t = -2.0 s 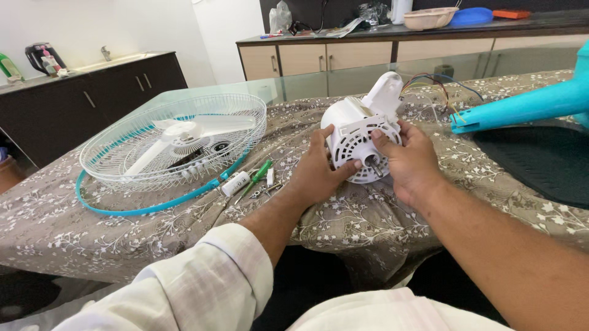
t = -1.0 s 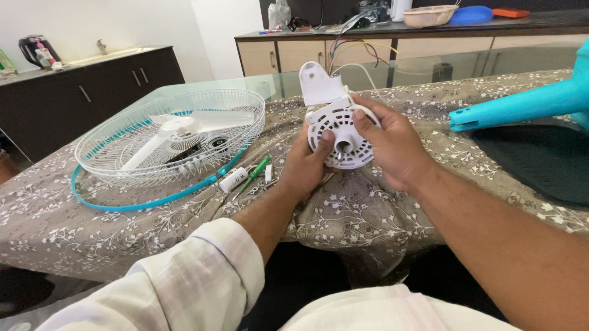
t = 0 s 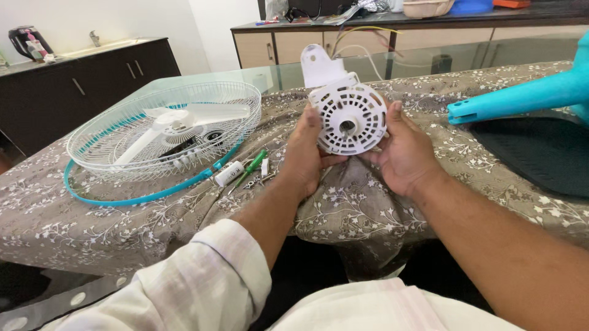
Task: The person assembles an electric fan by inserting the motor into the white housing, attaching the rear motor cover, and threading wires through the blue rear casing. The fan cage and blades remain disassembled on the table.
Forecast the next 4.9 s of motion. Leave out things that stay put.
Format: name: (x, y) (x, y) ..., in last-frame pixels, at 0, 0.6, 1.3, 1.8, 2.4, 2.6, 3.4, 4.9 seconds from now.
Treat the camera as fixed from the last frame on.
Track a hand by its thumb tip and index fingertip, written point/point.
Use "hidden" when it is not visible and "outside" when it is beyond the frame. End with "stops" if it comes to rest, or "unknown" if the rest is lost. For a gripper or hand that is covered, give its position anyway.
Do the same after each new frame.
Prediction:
white fan motor with vented cover and wires: (345, 112) (334, 127) (338, 121) (337, 120) (341, 113) (346, 112) (353, 116) (353, 119)
left hand: (312, 108)/(322, 107) (298, 115)/(340, 114) (301, 108)/(344, 112) (307, 110)/(347, 111) (315, 108)/(347, 112) (323, 113)/(343, 115) (319, 111)/(352, 118) (316, 113)/(351, 115)
right hand: (395, 101)/(369, 99) (371, 108)/(361, 102) (355, 140)/(383, 92) (321, 168)/(378, 91) (322, 149)/(387, 95) (329, 150)/(390, 101) (349, 146)/(385, 109) (392, 121)/(381, 100)

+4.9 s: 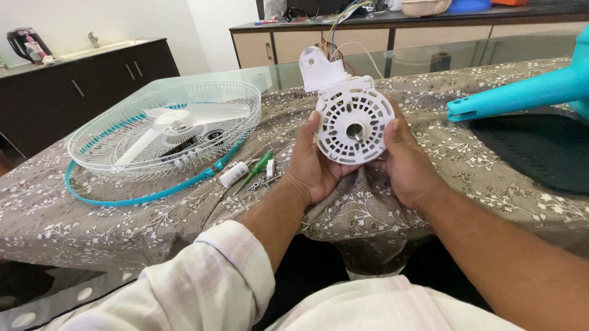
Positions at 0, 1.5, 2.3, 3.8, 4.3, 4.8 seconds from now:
white fan motor with vented cover and wires: (352, 118) (381, 105) (377, 110) (376, 113) (375, 113) (381, 124)
left hand: (314, 111)/(350, 114) (349, 72)/(382, 138) (395, 130)/(338, 62) (356, 85)/(355, 69) (358, 89)/(355, 74) (360, 110)/(361, 81)
right hand: (391, 119)/(380, 98) (414, 73)/(402, 90) (429, 58)/(391, 56) (407, 83)/(402, 63) (402, 84)/(396, 64) (407, 92)/(382, 77)

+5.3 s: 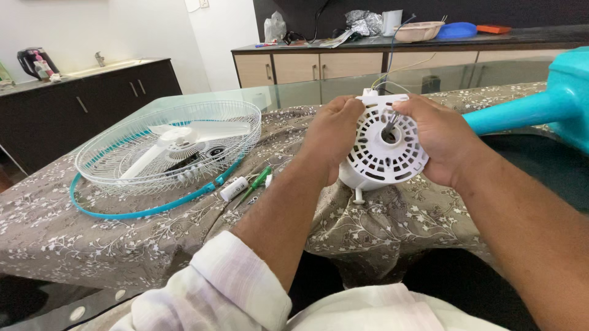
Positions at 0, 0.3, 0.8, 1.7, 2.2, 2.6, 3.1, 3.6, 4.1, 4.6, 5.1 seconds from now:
white fan motor with vented cover and wires: (381, 145) (382, 146) (381, 144) (377, 145) (378, 142) (381, 143) (376, 141) (379, 139) (369, 136) (383, 136) (415, 127)
left hand: (357, 107)/(369, 106) (363, 103)/(373, 107) (363, 101)/(372, 108) (354, 107)/(366, 112) (355, 105)/(368, 104) (365, 129)/(369, 102) (361, 130)/(355, 100) (363, 152)/(350, 100) (355, 140)/(351, 101) (340, 130)/(368, 133) (403, 131)/(374, 127)
right hand: (399, 103)/(386, 103) (403, 101)/(388, 105) (395, 101)/(385, 105) (390, 98)/(380, 103) (397, 97)/(377, 99) (402, 115)/(384, 104) (398, 110)/(387, 104) (410, 138)/(379, 119) (399, 135)/(382, 104) (439, 128)/(389, 126) (471, 122)/(418, 114)

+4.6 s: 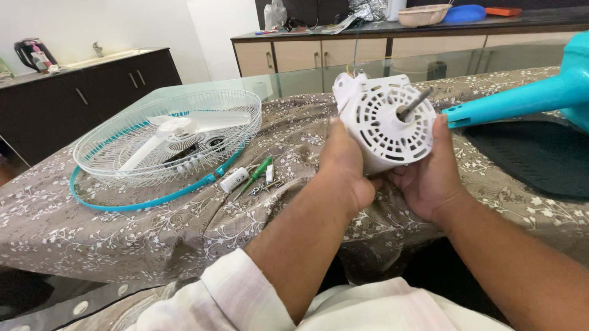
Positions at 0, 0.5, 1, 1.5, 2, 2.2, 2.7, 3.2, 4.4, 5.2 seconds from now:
white fan motor with vented cover and wires: (386, 124) (420, 114) (410, 116) (376, 129) (339, 135) (336, 135) (338, 138) (337, 138) (321, 141) (314, 140)
left hand: (341, 118)/(370, 121) (407, 117)/(377, 114) (390, 114)/(360, 140) (360, 115)/(380, 129) (330, 118)/(333, 135) (324, 120)/(333, 135) (326, 118)/(338, 136) (334, 118)/(333, 134) (303, 119)/(295, 139) (354, 118)/(344, 101)
right hand: (444, 115)/(392, 113) (478, 108)/(423, 101) (458, 118)/(418, 112) (408, 149)/(403, 134) (398, 133)/(381, 142) (422, 120)/(412, 125) (392, 130)/(392, 126) (391, 133)/(386, 136) (370, 170)/(366, 142) (383, 143)/(384, 140)

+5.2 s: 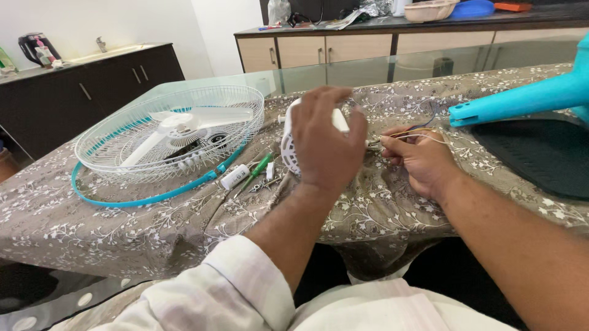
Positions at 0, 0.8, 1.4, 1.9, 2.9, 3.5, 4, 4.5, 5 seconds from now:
turquoise plastic fan base with neck: (570, 88) (570, 88) (570, 88) (570, 88) (570, 88) (536, 90) (519, 82) (525, 91) (541, 99)
left hand: (355, 113)/(345, 97) (394, 137)/(404, 135) (407, 160)/(395, 141) (418, 154)/(412, 125) (408, 140)/(403, 142) (401, 139)/(398, 142) (397, 141)/(399, 149) (389, 128)/(386, 143) (411, 142)/(409, 137)
right hand: (385, 139)/(387, 135) (391, 136)/(386, 144) (435, 123)/(430, 134) (420, 133)/(416, 141) (470, 119)/(465, 124) (514, 91)/(520, 93) (497, 86)/(502, 88) (486, 89)/(480, 96) (481, 96)/(482, 104)

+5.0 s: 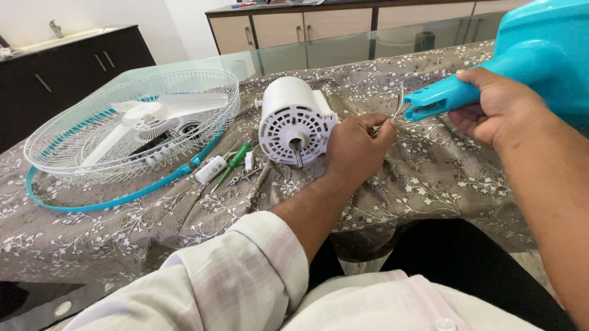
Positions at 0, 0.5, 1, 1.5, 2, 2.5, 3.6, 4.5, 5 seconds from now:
turquoise plastic fan base with neck: (528, 70) (517, 69) (516, 66) (509, 58) (507, 56) (508, 60) (516, 67) (517, 64) (515, 62)
left hand: (391, 124)/(390, 119) (397, 130)/(395, 130) (403, 132)/(405, 128) (381, 129)/(378, 151) (381, 129)/(375, 146) (384, 133)/(372, 148) (387, 132)/(377, 151) (381, 129)/(374, 150) (379, 129)/(373, 150)
right hand: (461, 73)/(463, 80) (444, 100)/(442, 86) (464, 82)/(436, 85) (465, 77)/(429, 84) (469, 77)/(432, 86) (472, 79)/(424, 93) (468, 83)/(427, 95) (475, 83)/(431, 91) (468, 84)/(427, 95)

